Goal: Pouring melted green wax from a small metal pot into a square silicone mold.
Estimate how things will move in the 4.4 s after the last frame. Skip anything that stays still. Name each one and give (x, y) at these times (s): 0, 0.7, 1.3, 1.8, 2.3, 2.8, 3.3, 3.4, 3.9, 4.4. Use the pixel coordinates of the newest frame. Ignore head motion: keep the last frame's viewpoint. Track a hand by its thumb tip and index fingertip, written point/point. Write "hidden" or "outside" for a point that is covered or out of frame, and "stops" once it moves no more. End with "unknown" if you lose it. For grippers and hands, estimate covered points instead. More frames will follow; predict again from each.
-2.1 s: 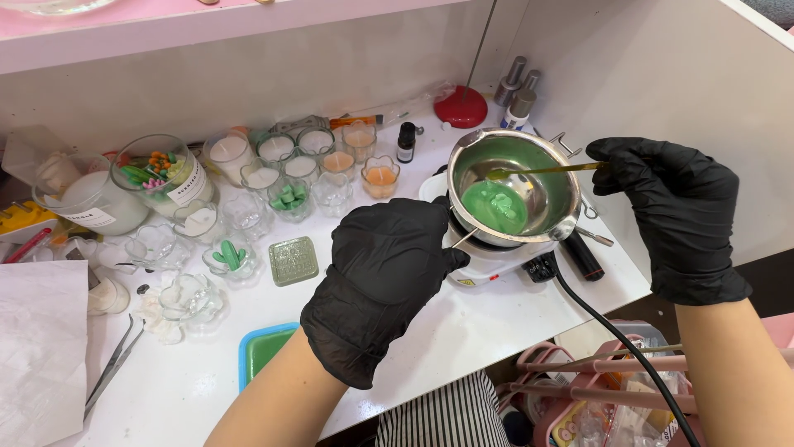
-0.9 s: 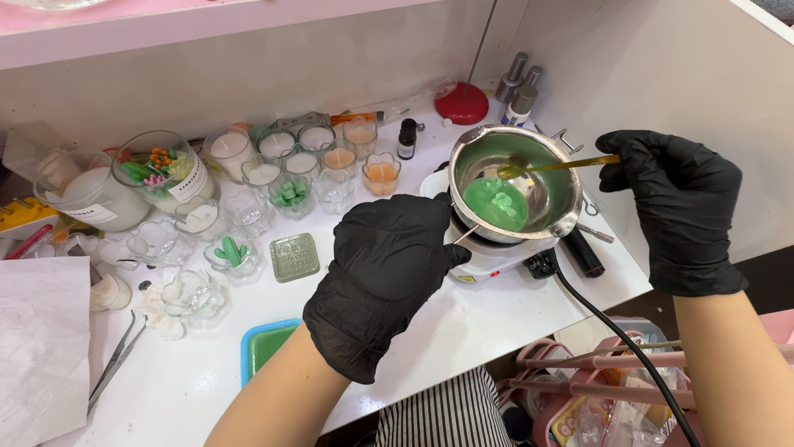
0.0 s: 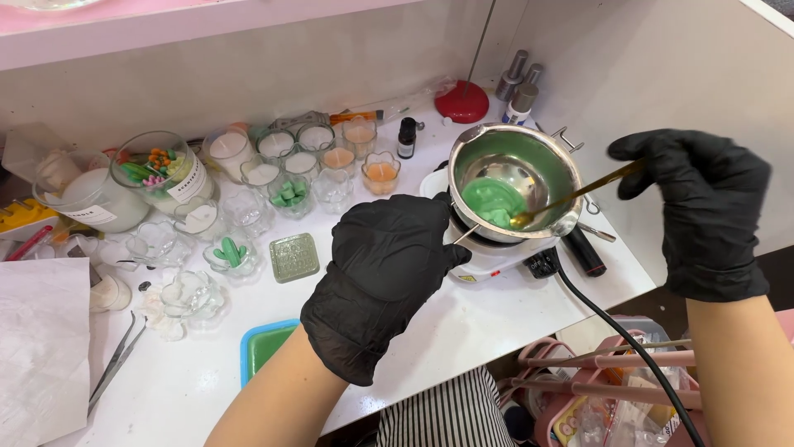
long gold stirring spoon: (578, 192) (567, 168) (560, 173) (563, 173) (546, 179) (567, 177) (551, 176) (552, 178) (561, 183) (544, 178)
right hand: (650, 139)/(629, 153) (645, 138)/(629, 130) (634, 139)/(612, 139) (639, 138)/(617, 138) (625, 145)/(599, 148) (645, 135)/(623, 136) (637, 140)/(608, 145) (638, 143)/(607, 145) (635, 144)/(612, 145) (626, 146)/(596, 150)

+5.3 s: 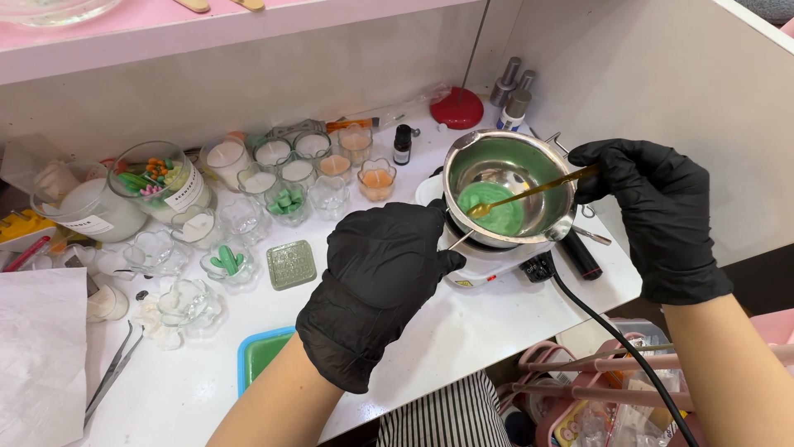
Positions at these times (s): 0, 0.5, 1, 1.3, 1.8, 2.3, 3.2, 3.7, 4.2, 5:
long gold stirring spoon: (537, 190) (563, 171) (554, 189) (562, 186) (560, 181) (554, 184) (557, 183) (567, 175) (575, 194) (562, 194)
left hand: (459, 260)/(440, 220) (456, 261)/(444, 209) (460, 258)/(441, 218) (469, 265)/(452, 197) (551, 308)/(562, 272) (560, 281)/(558, 268) (551, 294)/(552, 289) (550, 292)/(551, 288) (559, 279)/(556, 268) (557, 284)/(553, 278)
right hand: (609, 154)/(590, 153) (638, 146)/(621, 145) (629, 149)/(607, 150) (638, 143)/(615, 145) (640, 144)/(612, 144) (629, 144)/(602, 145) (635, 146)/(611, 145) (650, 141)/(627, 145) (649, 146)/(631, 153) (632, 152)/(615, 156)

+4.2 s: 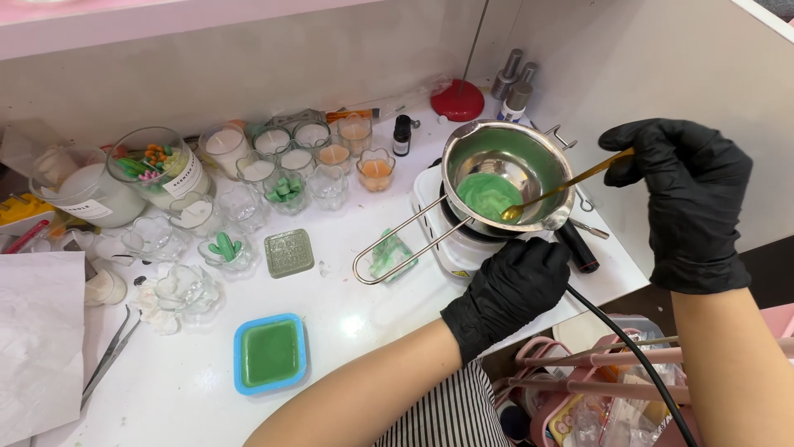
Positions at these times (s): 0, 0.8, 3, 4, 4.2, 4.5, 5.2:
long gold stirring spoon: (571, 183) (558, 183) (558, 181) (544, 189) (553, 174) (534, 181) (561, 185)
left hand: (555, 269)/(552, 258) (554, 274)/(550, 269) (546, 300)/(550, 294) (544, 298)/(535, 293) stops
right hand: (644, 132)/(626, 141) (627, 139)/(610, 143) (618, 140)/(592, 145) (608, 151)/(587, 154) (618, 144)/(594, 142) (603, 149)/(578, 153) (627, 143)/(605, 142)

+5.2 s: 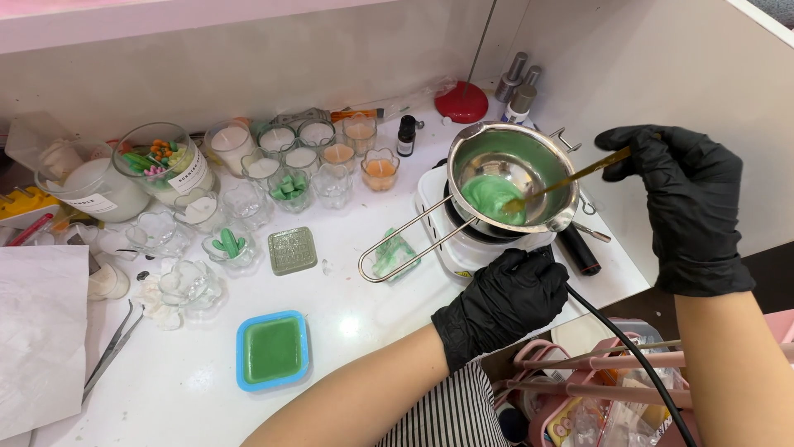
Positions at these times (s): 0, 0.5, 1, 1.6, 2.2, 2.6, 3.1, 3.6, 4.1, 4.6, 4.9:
small steel melting pot with wire handle: (511, 180) (511, 180) (495, 186) (538, 131) (519, 158) (515, 176) (511, 184) stops
long gold stirring spoon: (569, 180) (561, 182) (563, 158) (624, 120) (614, 133) (614, 163) (581, 166) (572, 189) (560, 196) (566, 183) (558, 189)
left hand: (548, 293)/(543, 291) (568, 294)/(576, 278) (427, 257)/(418, 216) (448, 202)/(445, 160) (448, 202)/(443, 172) (441, 205)/(436, 195) (458, 248)/(439, 222) (455, 245)/(440, 201) (455, 246)/(440, 205) (454, 247)/(439, 200) (454, 246)/(438, 210)
right hand: (637, 137)/(614, 137) (632, 136)/(609, 137) (643, 126)/(622, 127) (745, 142)/(718, 132) (722, 131)/(696, 126) (699, 133)/(688, 130) (644, 143)/(635, 135) (634, 147)/(622, 145) (629, 154)/(614, 152) (638, 143)/(620, 140) (631, 144)/(611, 145)

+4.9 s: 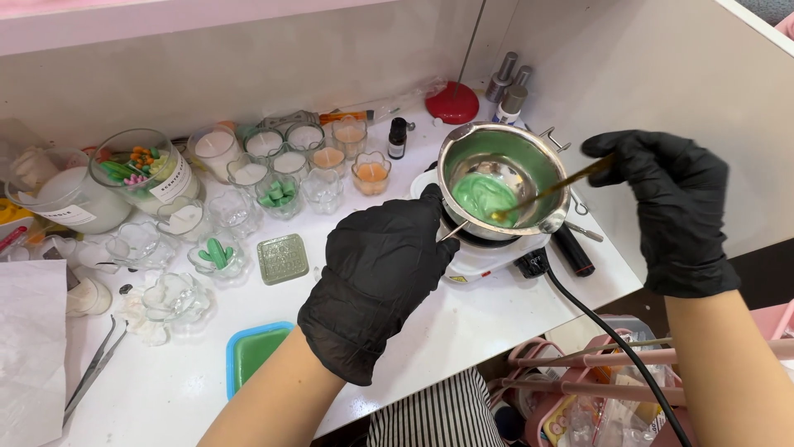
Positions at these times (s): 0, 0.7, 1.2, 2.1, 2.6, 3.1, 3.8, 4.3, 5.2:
small steel melting pot with wire handle: (502, 181) (502, 179) (504, 181) (516, 179) (420, 239) (262, 402) outside outside outside
long gold stirring spoon: (553, 189) (544, 178) (563, 179) (562, 152) (508, 202) (340, 430) (280, 438) (304, 411) (319, 386)
left hand: (449, 245)/(433, 208) (451, 246)/(435, 194) (451, 246)/(435, 202) (446, 241)/(431, 202) (363, 344)/(345, 305) outside outside outside outside
right hand: (626, 144)/(606, 145) (621, 144)/(602, 141) (636, 137)/(613, 136) (661, 126)/(637, 132) (565, 161)/(539, 159) (401, 365)/(369, 364) (323, 428)/(312, 391) (334, 401)/(330, 374) (357, 371)/(346, 351)

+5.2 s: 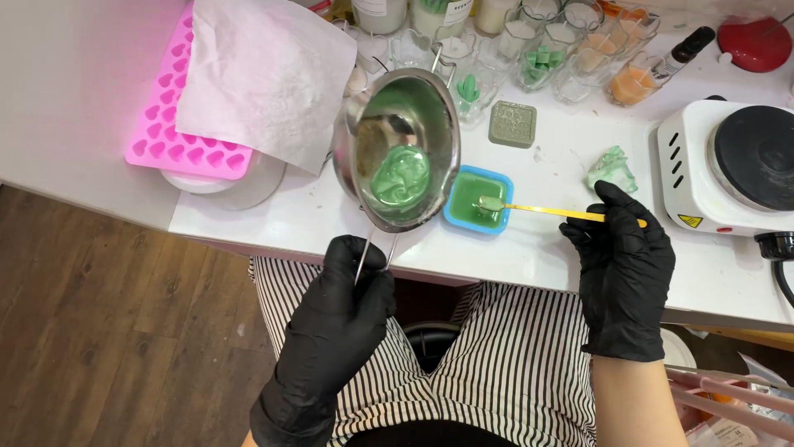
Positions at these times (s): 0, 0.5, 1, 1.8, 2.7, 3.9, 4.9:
small steel melting pot with wire handle: (397, 151) (397, 154) (404, 154) (423, 164) (412, 160) (405, 151) (433, 159)
long gold stirring spoon: (558, 212) (559, 211) (544, 190) (522, 191) (543, 187) (564, 200) (531, 185)
left hand: (387, 281)/(377, 264) (386, 282)/(377, 266) (393, 280)/(378, 259) (403, 286)/(391, 263) (397, 282)/(383, 260) (393, 277)/(381, 255) (412, 280)/(402, 259)
right hand: (621, 209)/(606, 191) (613, 214)/(610, 194) (609, 193)/(595, 173) (577, 180)/(560, 168) (608, 181)/(591, 164) (620, 193)/(615, 172) (594, 174)/(576, 162)

